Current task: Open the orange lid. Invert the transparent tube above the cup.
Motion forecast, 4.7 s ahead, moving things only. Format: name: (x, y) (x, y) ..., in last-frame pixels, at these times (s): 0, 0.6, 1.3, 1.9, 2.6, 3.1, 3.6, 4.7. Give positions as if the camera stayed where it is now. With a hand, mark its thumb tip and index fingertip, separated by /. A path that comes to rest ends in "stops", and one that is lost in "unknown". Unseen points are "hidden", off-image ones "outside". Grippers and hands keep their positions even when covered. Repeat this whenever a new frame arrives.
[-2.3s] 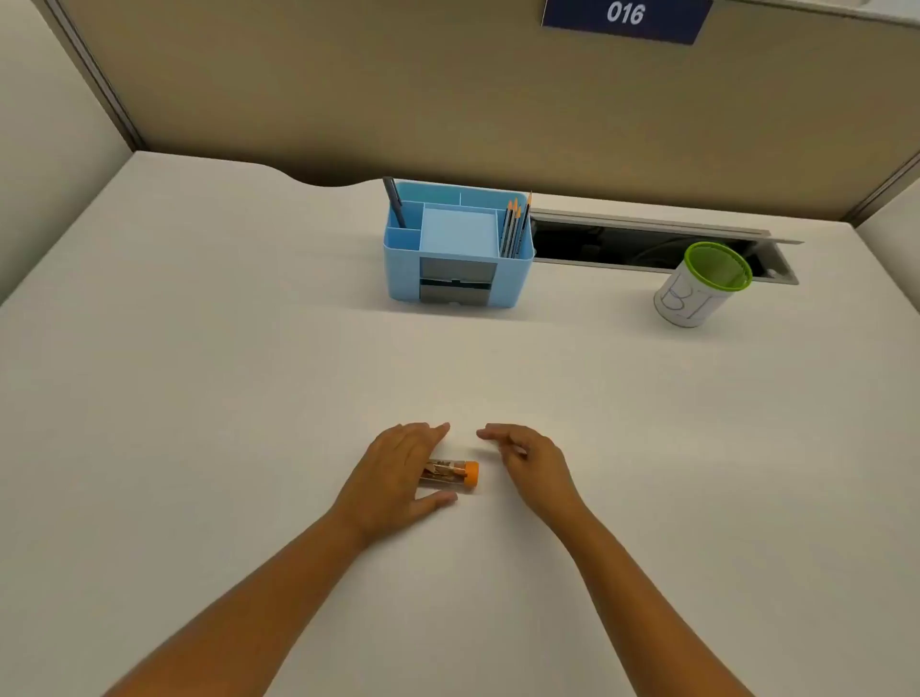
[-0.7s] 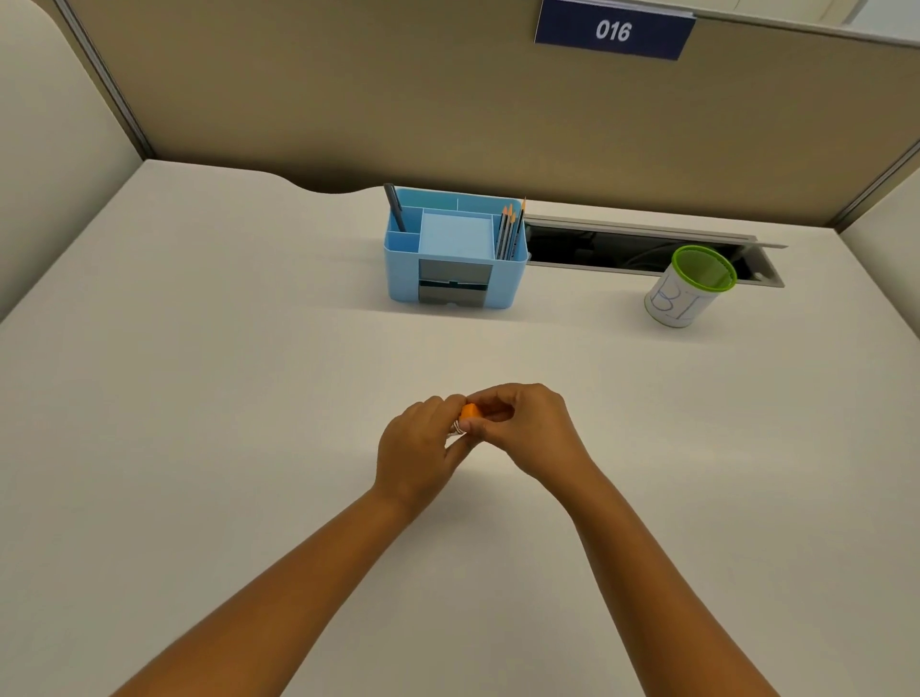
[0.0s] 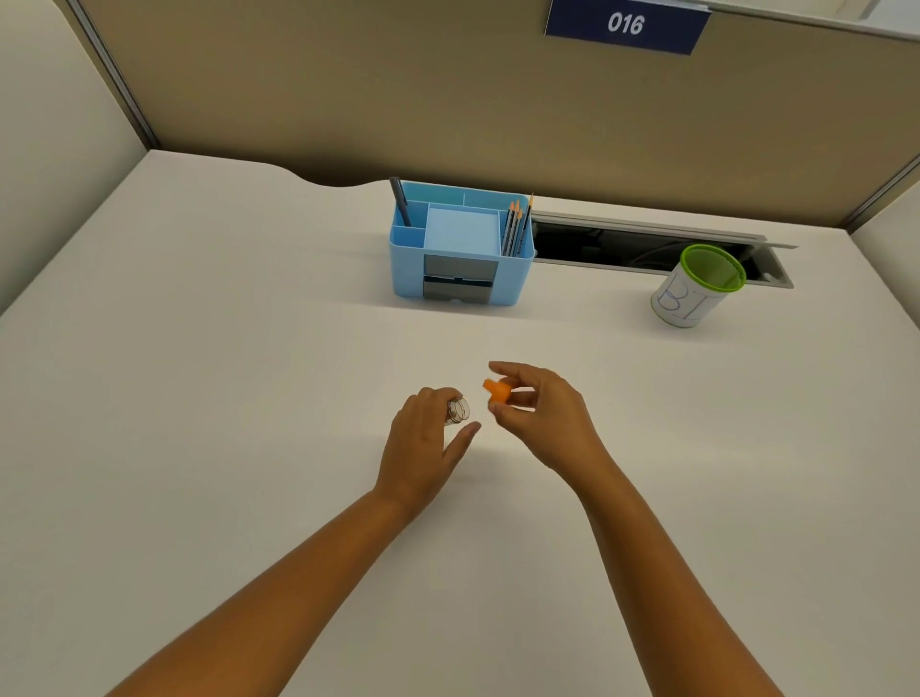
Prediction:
transparent tube: (454, 412) (453, 405) (465, 401) (510, 389) (652, 310) (748, 264) (763, 254) (749, 226)
orange lid: (497, 391) (492, 426) stops
left hand: (477, 419)/(457, 398) (465, 408)/(455, 396) (478, 407)/(473, 373) (526, 394)/(523, 353) (531, 423)/(523, 381) (525, 440)/(487, 381) (516, 438)/(494, 410) (512, 436)/(491, 412)
right hand: (490, 397)/(491, 359) (490, 428)/(490, 416) (501, 402)/(505, 381) (510, 403)/(489, 395) (663, 307)/(658, 308) (766, 252)/(771, 266) (759, 238)/(788, 241) (734, 225)/(784, 191)

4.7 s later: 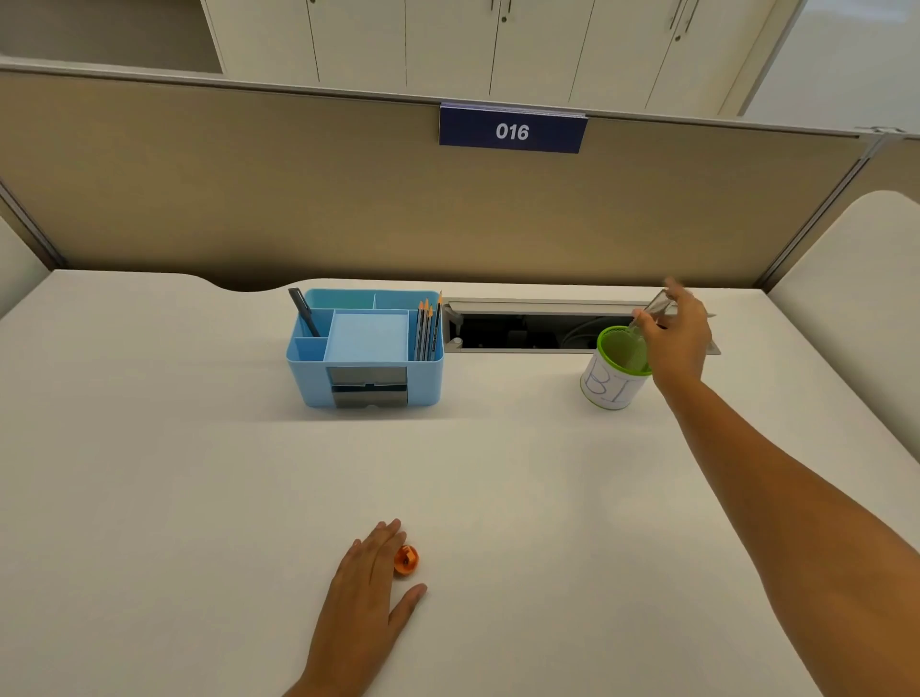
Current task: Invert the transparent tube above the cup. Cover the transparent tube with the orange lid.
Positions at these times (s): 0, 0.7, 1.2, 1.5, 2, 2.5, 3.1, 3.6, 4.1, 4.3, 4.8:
transparent tube: (651, 312) (645, 319) (648, 321) (648, 317) (515, 417) (432, 536) (384, 572) (361, 568) (380, 559) (383, 566) (364, 571)
orange lid: (407, 559) (407, 559) (407, 559) (407, 559) (407, 559) (374, 567) (346, 595) (342, 591) (352, 575) (346, 573) (339, 540)
left hand: (423, 575)/(408, 538) (424, 576)/(407, 540) (423, 576)/(408, 541) (423, 577)/(410, 544) (423, 570)/(403, 536) (392, 577)/(386, 549) (375, 601)/(361, 582) (369, 594)/(359, 580) (353, 582)/(358, 550) (349, 576)/(356, 544) (340, 531)/(340, 511)
right hand: (638, 311)/(678, 276) (627, 323)/(664, 276) (633, 326)/(656, 289) (634, 317)/(655, 289) (511, 409)/(537, 389) (426, 522)/(453, 505) (377, 568)/(403, 530) (352, 573)/(365, 534) (387, 567)/(397, 531) (391, 571)/(407, 547) (357, 591)/(376, 589)

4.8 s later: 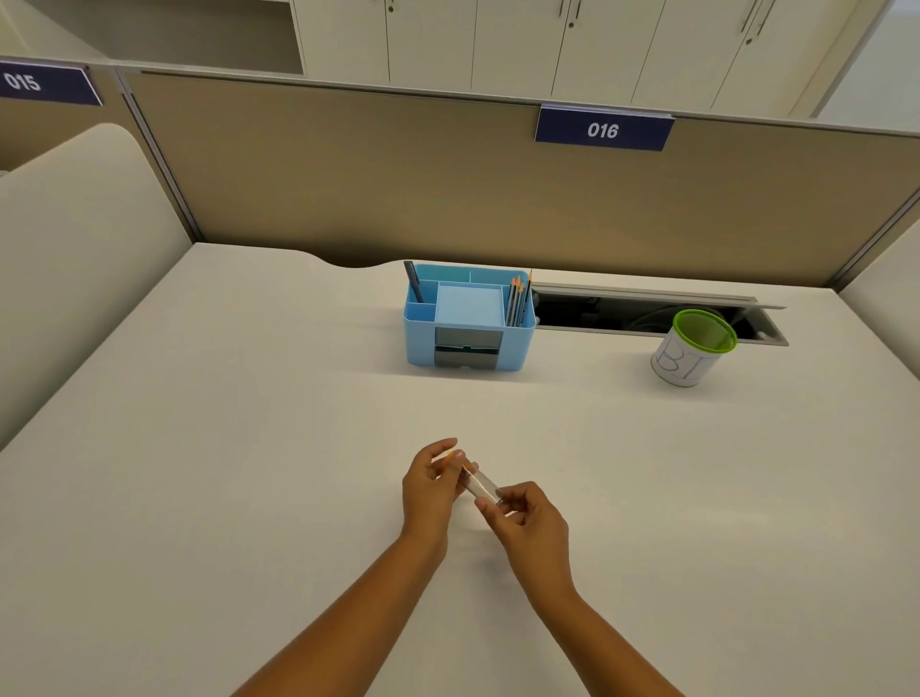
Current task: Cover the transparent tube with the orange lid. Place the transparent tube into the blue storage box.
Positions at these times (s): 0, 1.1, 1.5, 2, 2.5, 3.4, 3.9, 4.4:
transparent tube: (480, 484) (482, 465) (481, 473) (469, 478) (476, 486) (478, 391) (482, 316) (480, 314)
orange lid: (459, 460) (463, 439) (456, 454) (436, 484) (445, 486) (447, 389) (452, 315) (451, 314)
left hand: (458, 454)/(456, 440) (454, 432)/(469, 416) (450, 444)/(465, 432) (443, 468)/(434, 475) (437, 485)/(439, 475) (441, 406)/(435, 381) (453, 342)/(443, 308) (459, 342)/(440, 307)
right hand: (479, 496)/(495, 496) (482, 478)/(493, 477) (493, 474)/(494, 484) (485, 469)/(490, 454) (492, 489)/(499, 477) (499, 396)/(504, 381) (489, 326)/(502, 305) (482, 330)/(501, 301)

